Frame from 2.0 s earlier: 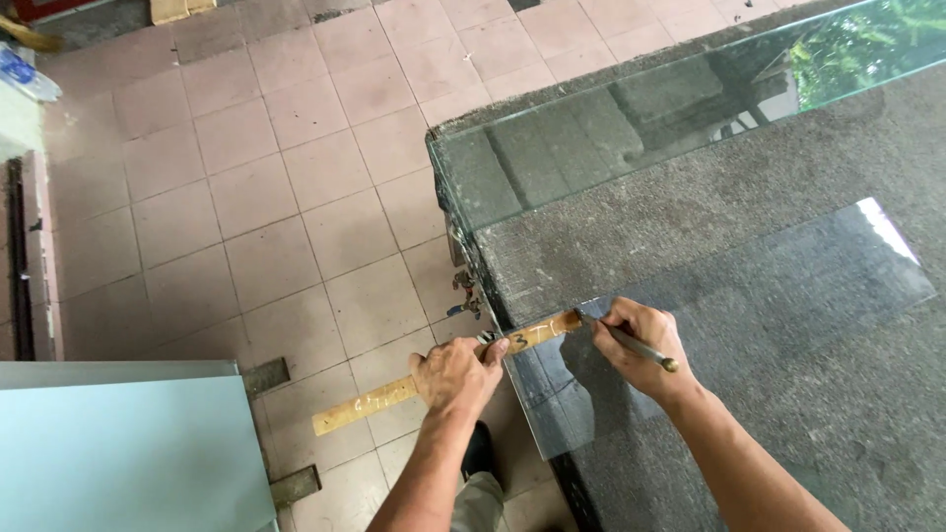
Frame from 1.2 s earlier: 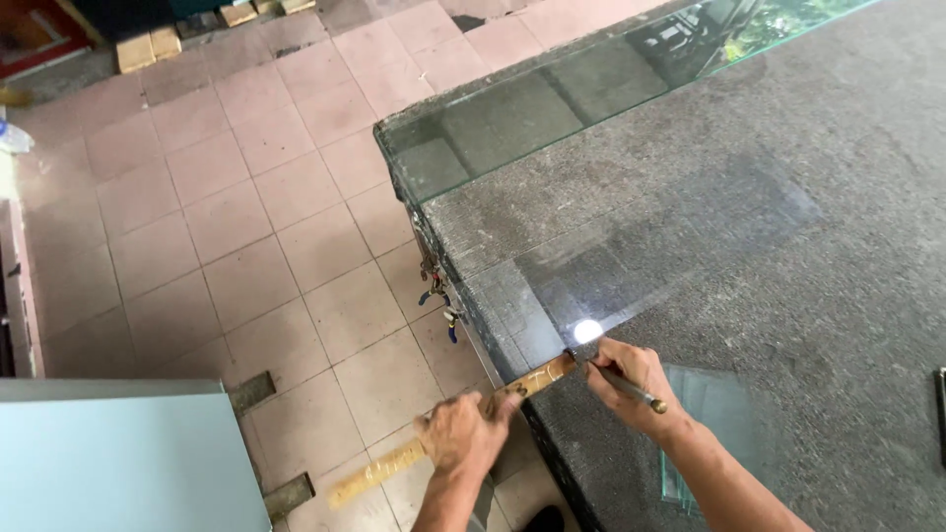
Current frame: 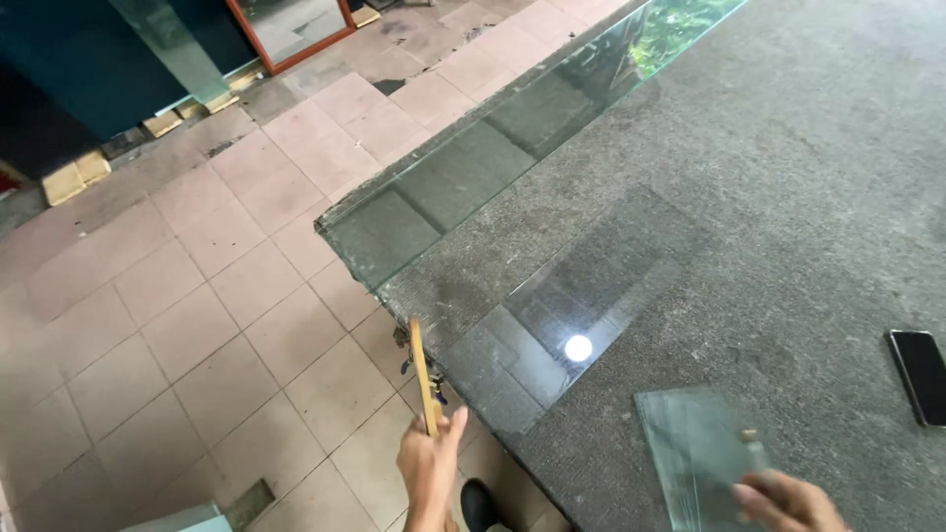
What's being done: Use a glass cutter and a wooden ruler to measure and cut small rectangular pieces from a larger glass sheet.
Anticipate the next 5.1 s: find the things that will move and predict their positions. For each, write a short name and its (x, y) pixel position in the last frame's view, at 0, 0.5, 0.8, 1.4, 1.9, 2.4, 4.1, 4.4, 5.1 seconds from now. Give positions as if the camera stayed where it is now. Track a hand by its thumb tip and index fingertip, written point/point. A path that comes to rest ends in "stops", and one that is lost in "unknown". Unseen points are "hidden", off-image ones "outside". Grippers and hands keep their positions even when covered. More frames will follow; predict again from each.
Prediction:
wooden ruler: (432, 426) (404, 435) (410, 419) (409, 409) (411, 411) (464, 487) (498, 436) (408, 431) (406, 401)
glass cutter with brass end: (758, 465) (777, 407) (609, 350) (544, 319) (552, 325) (625, 404) hidden (795, 439) (546, 316)
left hand: (462, 413)/(448, 425) (441, 387)/(431, 415) (448, 376)/(436, 398) (451, 371)/(439, 390) (454, 374)/(444, 388) (506, 446)/(494, 468) (522, 436)/(510, 441) (437, 386)/(432, 411) (445, 364)/(434, 383)
right hand: (731, 483)/(734, 486) (722, 389)/(712, 405) (571, 347)/(571, 343) (514, 319)/(529, 323) (523, 327)/(538, 324) (586, 399)/(603, 395) unknown

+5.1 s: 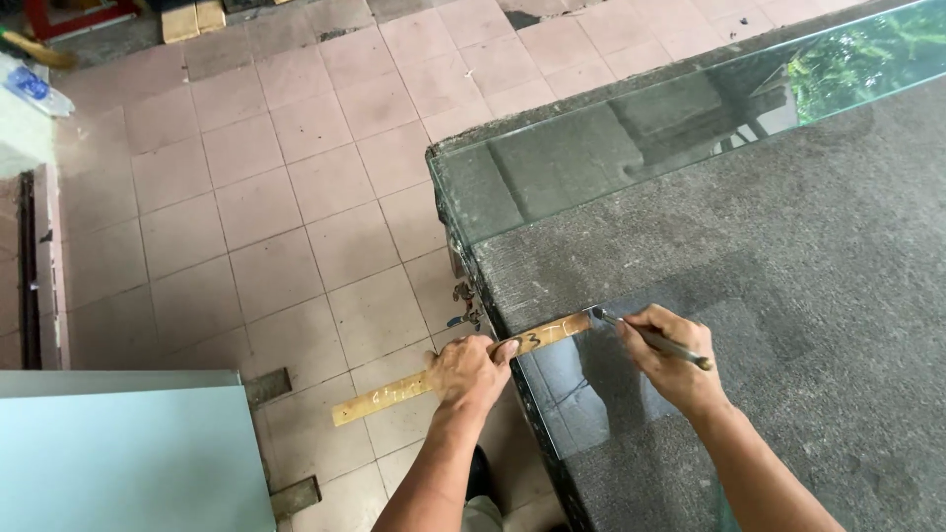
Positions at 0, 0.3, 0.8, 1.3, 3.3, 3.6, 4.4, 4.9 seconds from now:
wooden ruler: (461, 368) (459, 368) (468, 383) (484, 467) (474, 400) (441, 399) (447, 364) (448, 364)
glass cutter with brass end: (652, 338) (640, 332) (651, 349) (687, 443) outside (746, 321) (689, 322) (628, 333)
clear glass sheet: (650, 355) (650, 355) (650, 355) (650, 355) (650, 355) (626, 354) (605, 362) (605, 362)
left hand: (514, 345)/(495, 360) (514, 344)/(493, 360) (521, 357)/(500, 377) (541, 437)/(522, 452) (491, 368)/(486, 390) (487, 363)/(468, 387) (502, 338)/(480, 355) (506, 340)/(482, 354)
right hand: (623, 327)/(626, 328) (605, 323)/(620, 332) (619, 338)/(633, 340) (653, 426)/(670, 428) outside (706, 342)/(737, 332) (670, 299)/(648, 316) (595, 320)/(606, 329)

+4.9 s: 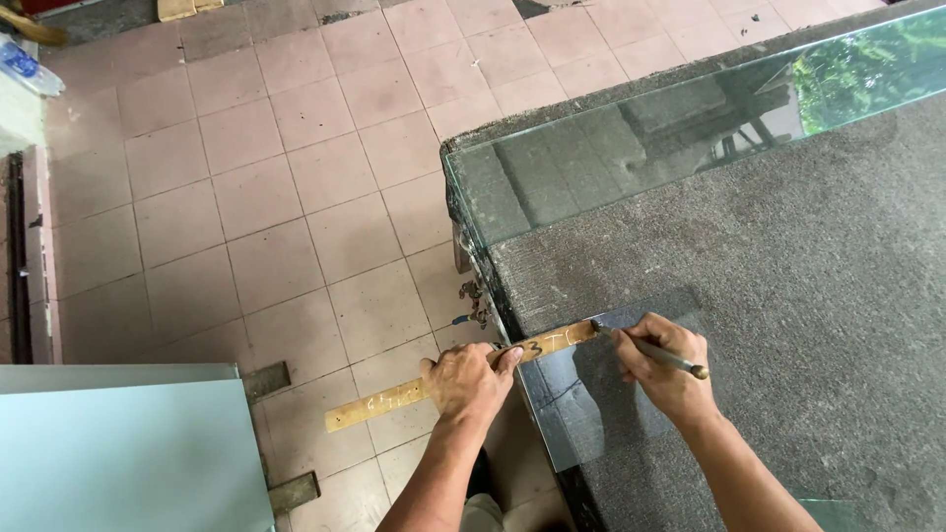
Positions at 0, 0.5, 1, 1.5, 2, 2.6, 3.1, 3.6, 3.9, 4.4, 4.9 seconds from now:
wooden ruler: (460, 375) (461, 380) (483, 462) (508, 453) (439, 419) (521, 435) (461, 398) (459, 383) stops
glass cutter with brass end: (650, 350) (652, 356) (689, 451) (741, 453) (664, 436) outside (673, 340) (675, 342) (704, 357) (657, 357) (654, 364)
clear glass sheet: (621, 377) (621, 377) (621, 377) (621, 377) (604, 376) (599, 390) (601, 386) (591, 394) stops
left hand: (520, 352)/(494, 366) (521, 359)/(500, 373) (545, 436)/(518, 450) (548, 452)/(505, 441) (465, 414)/(463, 419) (531, 411)/(522, 429) (515, 365)/(492, 383) (518, 358)/(494, 375) stops
right hand: (615, 335)/(626, 345) (617, 342)/(634, 347) (651, 429)/(666, 436) (725, 448)/(702, 415) (654, 437)/(638, 386) outside (648, 366)/(661, 360) (658, 365)/(651, 360) (681, 332)/(659, 354) (623, 343)/(632, 351) (622, 350)/(637, 355)

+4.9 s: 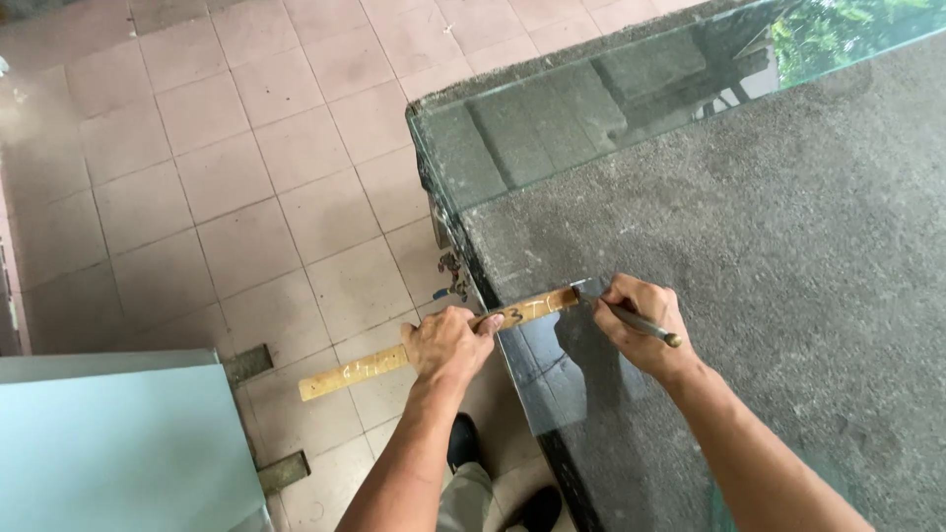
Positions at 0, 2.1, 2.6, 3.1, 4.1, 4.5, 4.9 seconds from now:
wooden ruler: (439, 343) hidden hidden (699, 411) (686, 359) stops
glass cutter with brass end: (633, 318) hidden hidden outside outside stops
stack of small glass rectangles: (769, 491) (769, 491) (769, 491) (769, 491) (751, 487) (787, 486) (842, 478)

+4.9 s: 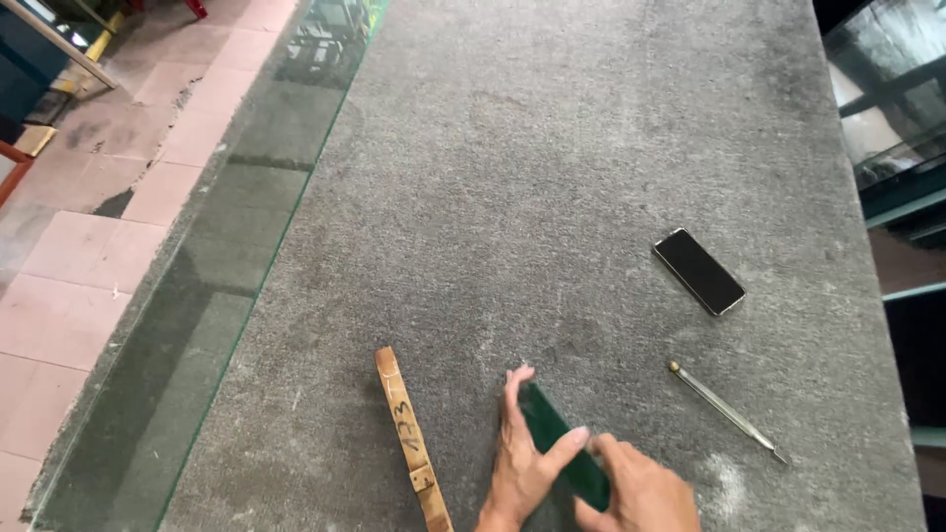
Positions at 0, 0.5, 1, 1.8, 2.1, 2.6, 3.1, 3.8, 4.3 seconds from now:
stack of small glass rectangles: (563, 440) (585, 448) (588, 485) (594, 443) (592, 443) (593, 452) (593, 458) stops
left hand: (578, 428)/(517, 364) (587, 421)/(542, 367) (595, 453)/(548, 399) (591, 437)/(557, 381) (592, 432)/(559, 379) (596, 440)/(556, 378) (585, 450)/(547, 377) (591, 459)/(550, 376) (582, 450)/(544, 396)
right hand: (577, 498)/(590, 433) outside/(627, 518) (615, 433)/(598, 397) (584, 383)/(573, 378) (566, 402)/(566, 382) (564, 401)/(564, 384) (563, 414)/(556, 383) (559, 423)/(561, 386) (556, 419)/(560, 385)

